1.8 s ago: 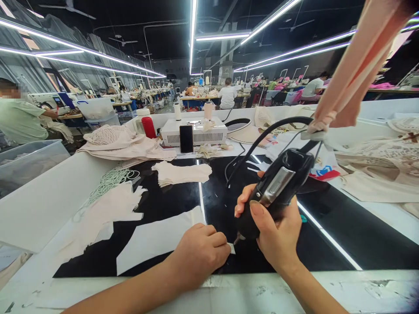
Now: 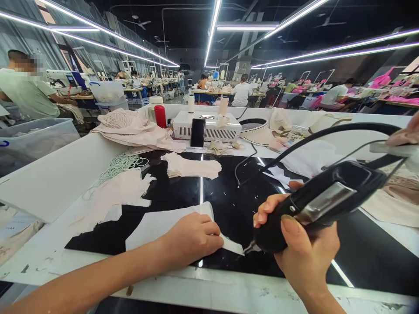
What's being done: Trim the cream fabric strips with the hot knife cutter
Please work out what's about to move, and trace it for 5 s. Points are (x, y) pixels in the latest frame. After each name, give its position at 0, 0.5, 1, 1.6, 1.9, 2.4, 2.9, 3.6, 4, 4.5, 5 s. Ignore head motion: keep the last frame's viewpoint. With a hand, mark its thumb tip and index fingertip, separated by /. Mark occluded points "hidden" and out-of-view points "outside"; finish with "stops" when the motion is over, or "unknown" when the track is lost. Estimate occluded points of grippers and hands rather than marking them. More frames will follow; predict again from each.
black hot knife cutter: (318, 206) (316, 204) (288, 195) (304, 197) (307, 199) (302, 206) (315, 211) (315, 199) (303, 186) (283, 183) (257, 177)
cream fabric piece: (169, 227) (170, 229) (171, 228) (169, 227) (169, 227) (168, 226) (168, 226) (190, 241) (205, 252) (196, 248) (191, 249)
right hand: (276, 208)/(289, 187) (276, 204)/(293, 183) (253, 195)/(270, 178) (262, 197)/(280, 179) (264, 198)/(285, 181) (263, 209)/(278, 186) (274, 212)/(291, 189) (278, 199)/(292, 183) (271, 185)/(281, 183) (253, 184)/(265, 184) (232, 182)/(244, 178)

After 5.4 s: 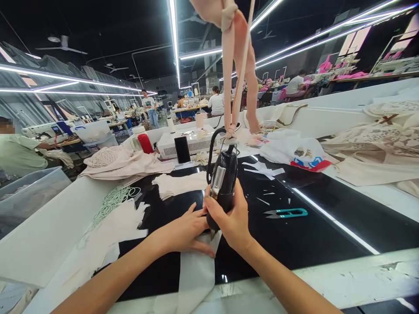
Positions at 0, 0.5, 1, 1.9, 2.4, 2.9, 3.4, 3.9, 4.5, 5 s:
black hot knife cutter: (223, 184) (230, 181) (235, 181) (233, 189) (237, 196) (238, 197) (242, 194) (252, 198) (240, 187) (215, 176)
cream fabric piece: (197, 272) (196, 272) (196, 271) (197, 275) (201, 270) (217, 247) (202, 268) (205, 270) (208, 272) (208, 273)
left hand: (214, 258)/(221, 232) (216, 256)/(211, 244) (218, 258)/(206, 246) (213, 259)/(212, 246) (215, 264)/(212, 247) (211, 257)/(204, 259) (196, 247)/(205, 248) (197, 240)/(205, 239) (197, 250)/(205, 243) (196, 249)/(207, 245)
right hand: (203, 197)/(213, 189) (209, 191)/(219, 184) (215, 189)/(224, 184) (213, 200)/(219, 193) (215, 206)/(223, 193) (215, 202)/(226, 184) (219, 204)/(230, 185) (225, 209)/(236, 189) (216, 197)/(230, 180) (195, 185)/(209, 172)

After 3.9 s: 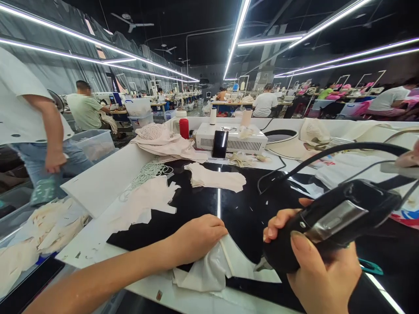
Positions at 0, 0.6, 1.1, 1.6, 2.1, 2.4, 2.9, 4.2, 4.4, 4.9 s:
black hot knife cutter: (331, 225) (315, 206) (274, 182) (281, 183) (292, 188) (282, 188) (293, 191) (301, 198) (297, 200) (350, 215)
cream fabric piece: (221, 265) (224, 268) (226, 270) (226, 270) (225, 272) (224, 271) (223, 271) (228, 274) (229, 273) (237, 269)
left hand: (218, 235)/(226, 237) (217, 244)/(227, 241) (218, 243)/(228, 244) (216, 243)/(229, 245) (217, 245)/(230, 245) (220, 245)/(229, 244) (218, 245)/(228, 244) (223, 255)/(235, 257) (222, 255)/(236, 256) (229, 259)/(242, 264)
right hand: (286, 222)/(300, 206) (276, 205)/(294, 192) (246, 184)/(263, 174) (250, 187)/(267, 176) (257, 190)/(275, 178) (255, 189)/(270, 179) (261, 190)/(277, 180) (264, 197)/(279, 186) (262, 200)/(275, 190) (299, 212)/(317, 198)

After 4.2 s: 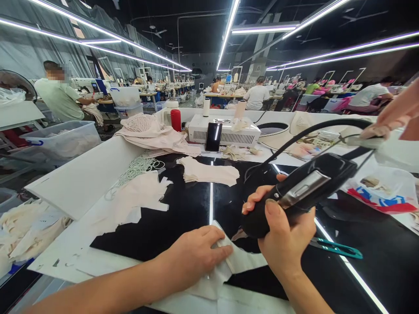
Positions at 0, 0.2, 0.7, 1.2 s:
black hot knife cutter: (298, 194) (294, 195) (348, 210) (359, 221)
cream fabric piece: (221, 269) (222, 268) (230, 263) (229, 256)
left hand: (216, 250)/(228, 251) (216, 250)/(229, 251) (222, 254)/(235, 259) (235, 265)/(239, 260)
right hand: (261, 194)/(275, 181) (259, 196)/(271, 185) (296, 208)/(314, 192) (301, 220)/(319, 200)

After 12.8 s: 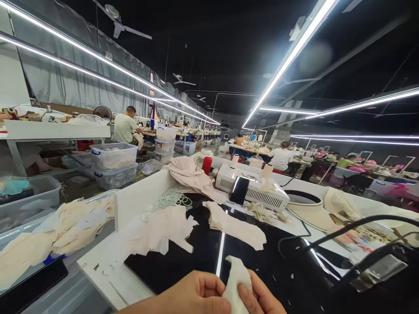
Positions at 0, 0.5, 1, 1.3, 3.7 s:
cream fabric piece: (237, 288) (241, 237) (236, 228) (234, 228) (240, 225)
left hand: (233, 309)/(223, 308) (231, 209)/(221, 218) (220, 211)/(215, 211) (209, 207)/(204, 207) (231, 268)/(219, 272)

